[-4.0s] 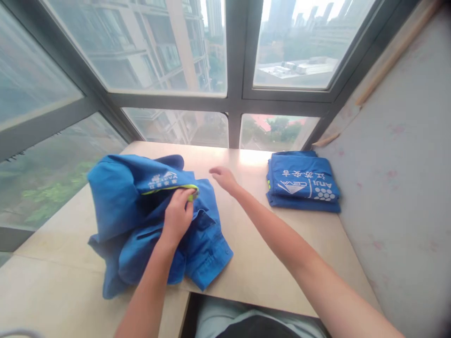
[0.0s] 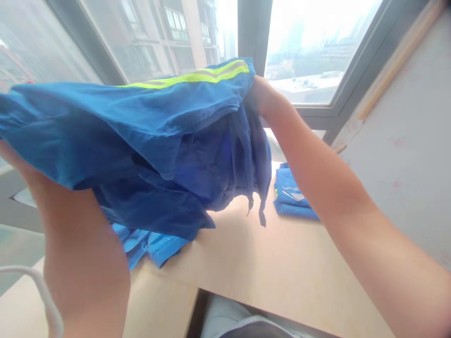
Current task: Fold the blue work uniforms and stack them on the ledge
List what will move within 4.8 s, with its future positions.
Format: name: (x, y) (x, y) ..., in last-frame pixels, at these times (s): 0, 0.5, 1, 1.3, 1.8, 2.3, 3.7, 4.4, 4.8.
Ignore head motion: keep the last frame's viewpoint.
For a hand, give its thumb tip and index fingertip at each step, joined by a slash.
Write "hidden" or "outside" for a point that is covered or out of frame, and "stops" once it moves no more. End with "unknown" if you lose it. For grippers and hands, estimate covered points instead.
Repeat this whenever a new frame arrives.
blue work jacket with reflective stripes: hidden hidden (157, 207) (164, 210) (174, 212) (174, 211) hidden (174, 212) (174, 212)
blue work jacket with reflective stripes: (292, 191) (292, 191) (292, 191) (292, 191) (292, 191) (292, 191) (292, 191) (292, 191) (319, 178)

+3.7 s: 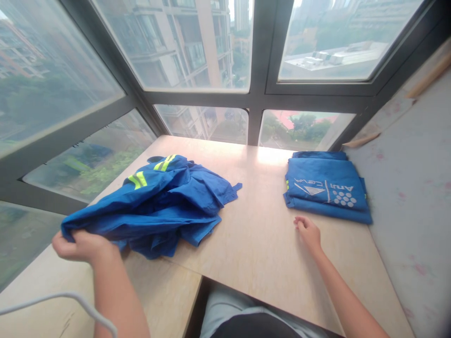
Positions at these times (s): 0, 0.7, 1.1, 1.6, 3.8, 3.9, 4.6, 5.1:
blue work jacket with reflective stripes: (326, 186) (326, 186) (337, 180) (367, 170) (145, 172) (185, 180) (197, 203) (200, 199)
right hand: (299, 223)/(295, 219) (318, 184)/(329, 177) (324, 185)/(322, 187) (351, 149)/(349, 151) (235, 112)/(237, 109) (235, 138)/(236, 135) (247, 214)/(245, 218) (249, 211)/(251, 222)

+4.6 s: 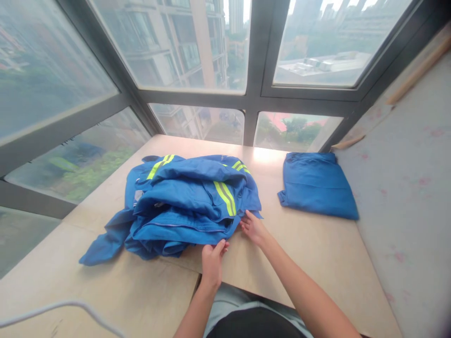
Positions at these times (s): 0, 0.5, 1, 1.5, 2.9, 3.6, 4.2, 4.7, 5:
blue work jacket with reflective stripes: (197, 199) (198, 195) (197, 196) (200, 195) (189, 196) (179, 183) (192, 203) stops
left hand: (227, 239)/(224, 241) (230, 222)/(233, 220) (226, 216)/(232, 213) (213, 179)/(212, 181) (209, 187)/(204, 187) (40, 147)/(47, 148) (190, 218)/(191, 209) (167, 222)/(157, 222) (173, 206)/(176, 212)
right hand: (244, 212)/(242, 216) (246, 209)/(248, 219) (232, 215)/(234, 225) (232, 189)/(232, 199) (215, 172)/(216, 181) (249, 138)/(246, 140) (243, 202)/(241, 197) (176, 228)/(177, 226) (185, 232)/(185, 235)

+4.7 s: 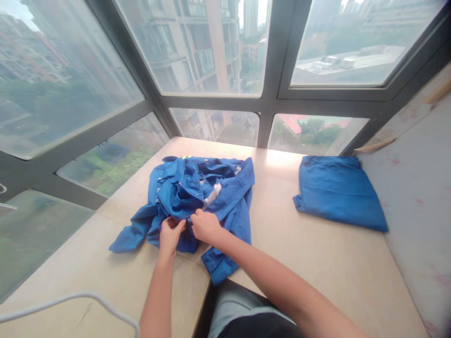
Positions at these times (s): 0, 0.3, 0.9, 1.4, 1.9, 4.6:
blue work jacket with reflective stripes: (206, 202) (207, 203) (205, 204) (203, 198) (195, 196) (195, 196)
blue work garment with elastic hem: (340, 193) (340, 193) (340, 193) (340, 193) (340, 193) (211, 212)
left hand: (185, 218)/(176, 217) (191, 204)/(193, 209) (160, 176)/(158, 186) (126, 182)/(116, 179) (258, 238)/(262, 233) (235, 241)/(235, 235)
right hand: (193, 225)/(194, 222) (202, 229)/(201, 231) (213, 250)/(211, 254) (203, 235)/(192, 229) (326, 189)/(335, 183) (227, 179)/(235, 164)

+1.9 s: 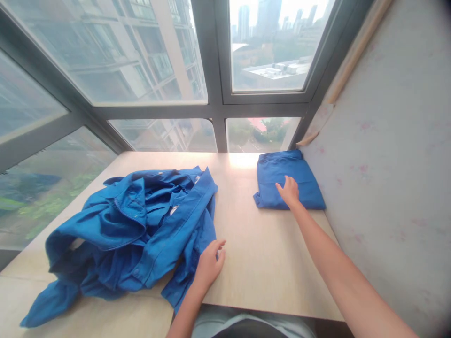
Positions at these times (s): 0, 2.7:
blue work garment with elastic hem: (289, 180) (166, 237)
left hand: (222, 250)/(227, 243) (195, 263)/(197, 254)
right hand: (279, 185)/(285, 177) (182, 196)/(189, 178)

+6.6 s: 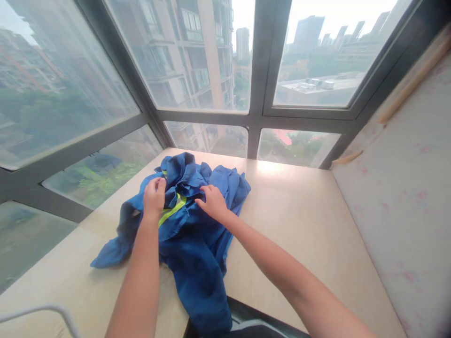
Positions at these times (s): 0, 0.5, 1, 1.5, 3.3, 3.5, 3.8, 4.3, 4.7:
blue work garment with elastic hem: (187, 225) (187, 228) (187, 225) (186, 221) (166, 216) (175, 220) (169, 218) (171, 216) (176, 216)
left hand: (164, 179)/(164, 179) (175, 199)/(166, 193) unknown

